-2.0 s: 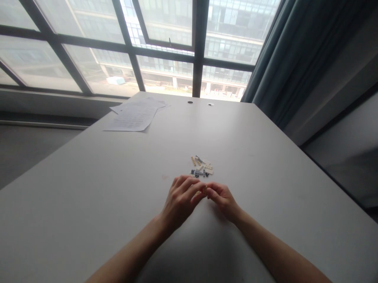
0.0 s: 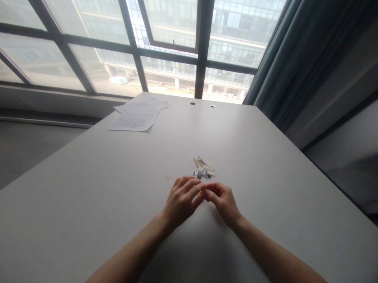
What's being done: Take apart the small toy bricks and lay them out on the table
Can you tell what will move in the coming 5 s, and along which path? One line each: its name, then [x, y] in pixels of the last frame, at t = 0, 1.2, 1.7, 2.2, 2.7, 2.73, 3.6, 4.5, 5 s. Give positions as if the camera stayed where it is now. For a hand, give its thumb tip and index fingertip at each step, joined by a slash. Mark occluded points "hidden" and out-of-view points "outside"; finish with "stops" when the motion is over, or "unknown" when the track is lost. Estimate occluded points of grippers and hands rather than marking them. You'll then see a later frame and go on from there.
small square tan plate: [204, 189] [220, 177] [205, 210] [205, 212] [201, 212] stops
tiny white brick: hidden [207, 172] [197, 216] [196, 214] [196, 209] [193, 203] [198, 212] stops
left hand: [204, 193]/[206, 188] [207, 172]/[205, 174] [191, 214]/[198, 214] [197, 217]/[192, 217] [196, 211]/[196, 208] [193, 207]/[194, 205] [198, 215]/[198, 211] [200, 213]/[199, 208] [193, 199]/[193, 193]
right hand: [205, 192]/[203, 190] [221, 177]/[221, 174] [207, 213]/[204, 211] [208, 217]/[204, 210] [205, 217]/[201, 210] [205, 217]/[201, 210] [203, 215]/[201, 209] [203, 212]/[201, 206] [210, 207]/[207, 204]

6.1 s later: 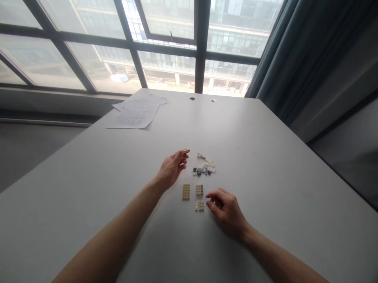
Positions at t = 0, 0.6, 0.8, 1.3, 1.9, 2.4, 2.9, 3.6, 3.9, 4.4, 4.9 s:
long thin tan plate: [186, 152] [189, 181] [191, 189] [190, 190] [190, 190] [191, 190] [199, 193] [205, 198] [203, 198] [203, 202] [194, 194]
left hand: [183, 151]/[190, 152] [189, 187]/[190, 176] [191, 195]/[194, 183] [191, 197]/[192, 185] [192, 198]/[191, 184] [193, 198]/[194, 184] [203, 204]/[199, 185] [198, 208]/[202, 206] [198, 212]/[205, 211] [198, 216]/[206, 213] [184, 204]/[184, 182]
right hand: [209, 202]/[206, 200] [209, 202]/[206, 200] [209, 202]/[206, 199] [209, 203]/[206, 200] [209, 202]/[206, 201] [209, 202]/[206, 201] [205, 200]/[203, 198] [208, 195]/[210, 190] [205, 205]/[205, 195] [205, 216]/[202, 199] [196, 205]/[194, 188]

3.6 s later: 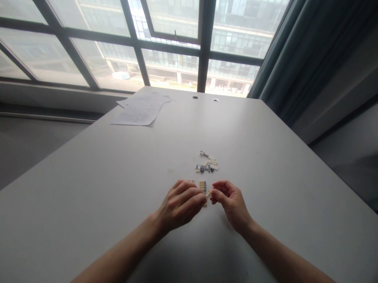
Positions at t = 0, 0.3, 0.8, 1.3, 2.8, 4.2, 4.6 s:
long thin tan plate: [209, 193] [207, 193] [207, 197] [198, 190] [194, 186] stops
left hand: [202, 203]/[206, 201] [202, 207]/[209, 205] [202, 211]/[210, 208] [187, 199]/[188, 178] [187, 195]/[189, 179] [207, 160]/[205, 162] [208, 159]/[209, 160]
right hand: [212, 190]/[214, 187] [209, 200]/[208, 191] [209, 210]/[205, 194] [199, 201]/[198, 184] [194, 193]/[194, 173] [220, 173]/[218, 165] [220, 173]/[217, 167]

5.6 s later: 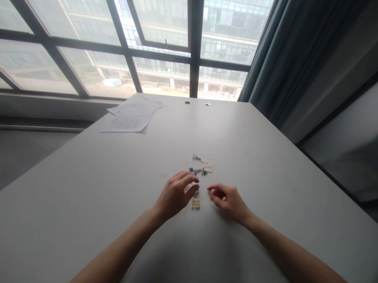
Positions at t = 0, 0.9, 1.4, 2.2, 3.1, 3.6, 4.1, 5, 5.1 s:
short gray brick: [198, 171] [198, 171] [198, 171] [198, 171] [198, 171] [198, 170] [210, 175] [211, 195] [211, 195]
left hand: [197, 186]/[199, 186] [190, 218]/[195, 215] [191, 217]/[197, 212] [187, 212]/[191, 209] [186, 214]/[191, 213] [186, 214]/[191, 214] [191, 219]/[196, 216] [210, 226]/[208, 210] [210, 226]/[208, 210]
right hand: [213, 197]/[207, 191] [202, 210]/[198, 201] [200, 207]/[198, 201] [211, 192]/[208, 187] [212, 168]/[209, 166] [198, 171]/[196, 170] [215, 175]/[211, 176] [213, 201]/[210, 192] [213, 201]/[210, 193]

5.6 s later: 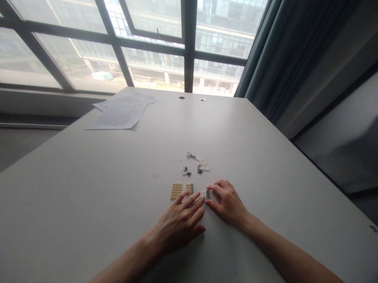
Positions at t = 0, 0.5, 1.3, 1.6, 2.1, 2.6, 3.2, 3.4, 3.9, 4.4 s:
short gray brick: [198, 168] [198, 168] [198, 168] [199, 168] [201, 165] [214, 190] [212, 194] stops
left hand: [205, 227]/[205, 210] [205, 228]/[205, 210] [204, 225]/[205, 211] [203, 225]/[203, 216] [202, 224]/[203, 216] [205, 228]/[208, 212] [206, 230]/[209, 208] [206, 229]/[209, 207] [206, 229]/[209, 208] [194, 193]/[196, 186]
right hand: [208, 201]/[207, 190] [208, 201]/[204, 191] [210, 189]/[208, 178] [199, 174]/[199, 165] [201, 165]/[198, 163] [216, 194]/[212, 187] [213, 199]/[210, 190] [213, 200]/[209, 191] [213, 200]/[209, 191] [217, 190]/[214, 184]

